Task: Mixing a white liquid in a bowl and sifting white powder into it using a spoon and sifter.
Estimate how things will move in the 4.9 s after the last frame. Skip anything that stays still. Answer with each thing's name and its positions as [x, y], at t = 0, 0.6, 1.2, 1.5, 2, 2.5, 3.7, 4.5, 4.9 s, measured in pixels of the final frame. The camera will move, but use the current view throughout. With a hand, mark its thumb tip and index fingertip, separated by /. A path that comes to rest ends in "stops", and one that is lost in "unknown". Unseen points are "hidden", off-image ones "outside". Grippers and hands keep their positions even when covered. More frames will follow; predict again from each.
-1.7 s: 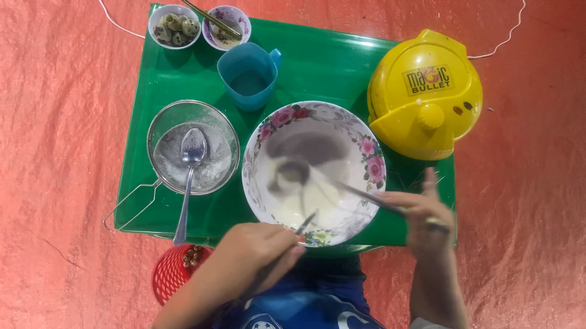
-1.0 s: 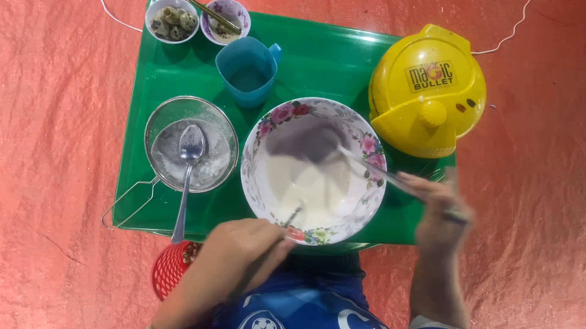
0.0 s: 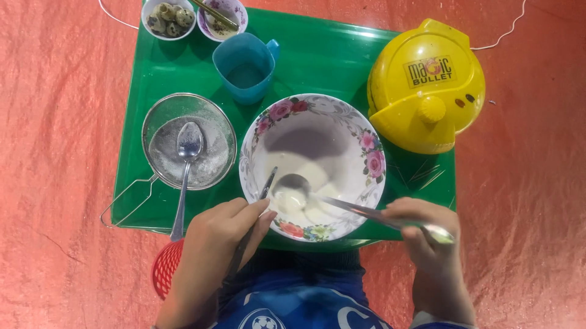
metal ladle: [359, 209] [378, 187] [381, 190] [385, 178] [392, 186] [384, 187] [386, 169] [368, 200] [331, 212]
pair of black chopsticks: [251, 226] [258, 223] [275, 237] [277, 239] [290, 247] [278, 245] [266, 242] [280, 248] [280, 249]
left hand: [270, 214]/[267, 205] [274, 217]/[271, 201] [298, 231]/[293, 214] [299, 237]/[294, 219] [310, 248]/[307, 230] [298, 249]/[300, 231] [285, 238]/[285, 224] [296, 246]/[301, 235] [297, 247]/[303, 234]
right hand: [409, 231]/[387, 214] [446, 269]/[424, 232] [443, 276]/[422, 232] [415, 218]/[400, 191] [456, 181]/[424, 182] [440, 193]/[414, 190] [433, 185]/[409, 190] [412, 223]/[389, 207] [368, 275]/[360, 250]

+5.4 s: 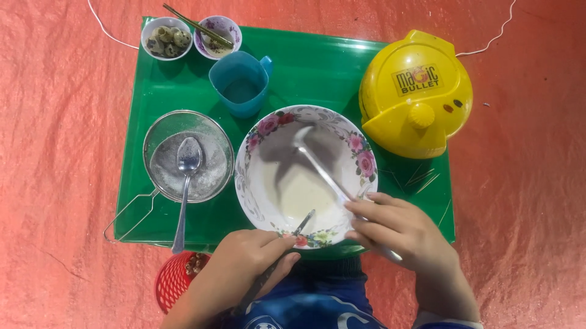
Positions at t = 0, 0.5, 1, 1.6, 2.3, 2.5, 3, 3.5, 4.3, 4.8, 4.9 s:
metal ladle: [343, 195] [372, 212] [377, 197] [376, 195] [372, 203] [376, 177] [390, 188] [384, 196] [346, 197] [361, 202] [382, 193]
pair of black chopsticks: [277, 260] [272, 257] [271, 257] [268, 248] [274, 255] [268, 256] [264, 254] [271, 257] [276, 256] [275, 256] [260, 250]
left hand: [294, 254]/[299, 244] [288, 254]/[290, 243] [287, 255]/[290, 241] [290, 244]/[286, 230] [292, 252]/[298, 240] [286, 249]/[295, 240] [279, 247]/[282, 242] [291, 253]/[290, 246] [296, 251]/[303, 238] [291, 251]/[295, 236] [279, 242]/[276, 236]
right hand: [350, 236]/[356, 224] [451, 269]/[420, 247] [439, 264]/[431, 252] [425, 275]/[406, 235] [437, 190]/[406, 206] [432, 189]/[407, 200] [457, 196]/[427, 196] [457, 200]/[422, 209] [415, 231]/[377, 229] [448, 224]/[399, 221] [471, 221]/[423, 205]

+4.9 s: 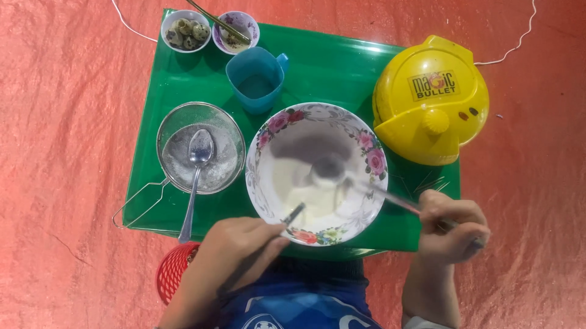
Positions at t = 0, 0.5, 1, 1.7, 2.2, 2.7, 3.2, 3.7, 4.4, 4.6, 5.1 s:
metal ladle: [392, 197] [385, 185] [376, 180] [355, 198] [389, 193] [378, 195] [364, 206] [364, 206] [350, 214] [358, 214] [387, 174]
pair of black chopsticks: [265, 247] [270, 242] [280, 242] [282, 251] [262, 226] [281, 205] stops
wire mesh sifter: [201, 147] [201, 147] [201, 147] [201, 147] [201, 147] [201, 147] [201, 147] [200, 148] [244, 146] [308, 173] [342, 200]
metal spoon: [195, 183] [195, 183] [195, 183] [195, 183] [195, 183] [195, 183] [195, 183] [195, 183] [225, 196] [274, 225] [323, 236]
left hand: [285, 240]/[283, 233] [291, 237]/[289, 230] [296, 242]/[295, 233] [304, 251]/[302, 235] [282, 232]/[273, 210] [284, 243]/[249, 197] [121, 261]/[134, 270] [154, 206]/[135, 192] [177, 221]/[150, 204] [219, 248]/[199, 218] [267, 249]/[255, 228]
right hand: [482, 231]/[432, 213] [462, 225]/[421, 208] [448, 220]/[404, 207] [428, 252]/[385, 228] [456, 228]/[425, 216] [421, 246]/[421, 209] [492, 322]/[501, 235] [506, 305]/[502, 235] outside/[349, 284] [356, 305]/[364, 270] [461, 189]/[446, 177]

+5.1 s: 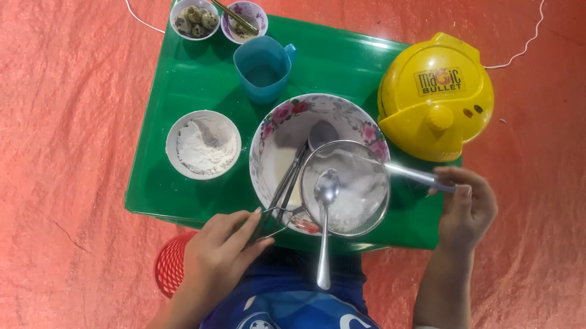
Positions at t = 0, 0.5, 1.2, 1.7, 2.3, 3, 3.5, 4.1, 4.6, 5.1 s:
wire mesh sifter: [345, 188] [337, 183] [334, 180] [336, 178] [334, 180] [335, 178] [336, 184] [336, 181] stops
metal spoon: [325, 226] [353, 213] [353, 209] [368, 197] [367, 189] [320, 168] [239, 138] [248, 134] [267, 121] [392, 199]
left hand: [269, 236]/[258, 214] [271, 235]/[262, 204] [267, 243]/[265, 194] [263, 242]/[258, 192] [253, 241]/[254, 194] [254, 233]/[256, 190] [258, 230]/[258, 188] [256, 233]/[256, 188] [253, 232]/[255, 188] [264, 238]/[256, 200]
right hand: [464, 183]/[450, 172] [504, 235]/[522, 211] [367, 274]/[385, 238] [381, 221]/[388, 202] [388, 203]/[376, 195] [342, 186]/[332, 178] [241, 154]/[233, 146] [239, 139]/[238, 134] [281, 116]/[274, 114] [435, 221]/[424, 216]

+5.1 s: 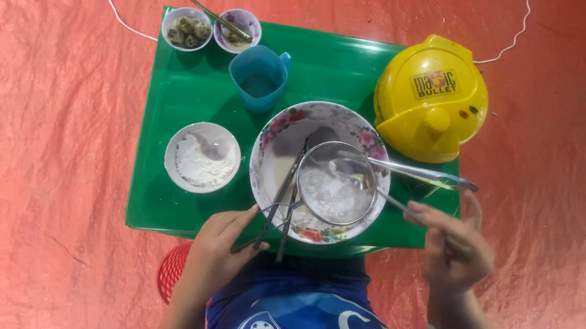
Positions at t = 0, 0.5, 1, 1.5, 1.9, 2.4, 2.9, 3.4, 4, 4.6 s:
metal spoon: [392, 201] [373, 224] [373, 223] [371, 219] [373, 217] [368, 221] [373, 220] [377, 219] [368, 213] [364, 218]
left hand: [267, 246]/[256, 208] [259, 249]/[257, 210] [256, 240]/[255, 209] [257, 238]/[257, 211] stops
right hand: [435, 222]/[424, 218] [400, 241]/[389, 240] [400, 244]/[390, 243] [399, 242]/[388, 239] [401, 243]/[390, 241] [392, 246]/[383, 244] [392, 245]/[388, 241] [404, 247]/[398, 242] [394, 238]/[386, 232] [393, 245]/[381, 237]

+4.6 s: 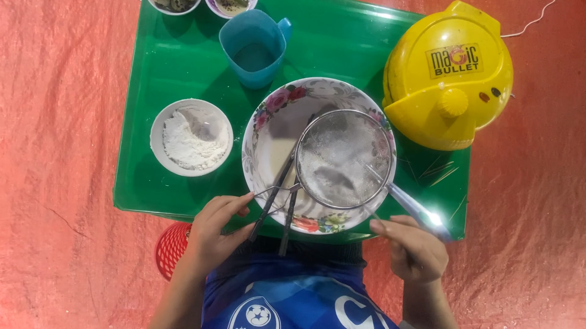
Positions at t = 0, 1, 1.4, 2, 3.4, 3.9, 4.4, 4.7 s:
metal spoon: [366, 208] [382, 189] [386, 191] [394, 191] [399, 184] [373, 200] stops
right hand: [395, 237]/[383, 229] [413, 215]/[401, 204] [411, 213]/[402, 202] [424, 210]/[409, 199] [429, 204]/[414, 194] [405, 218]/[391, 206] stops

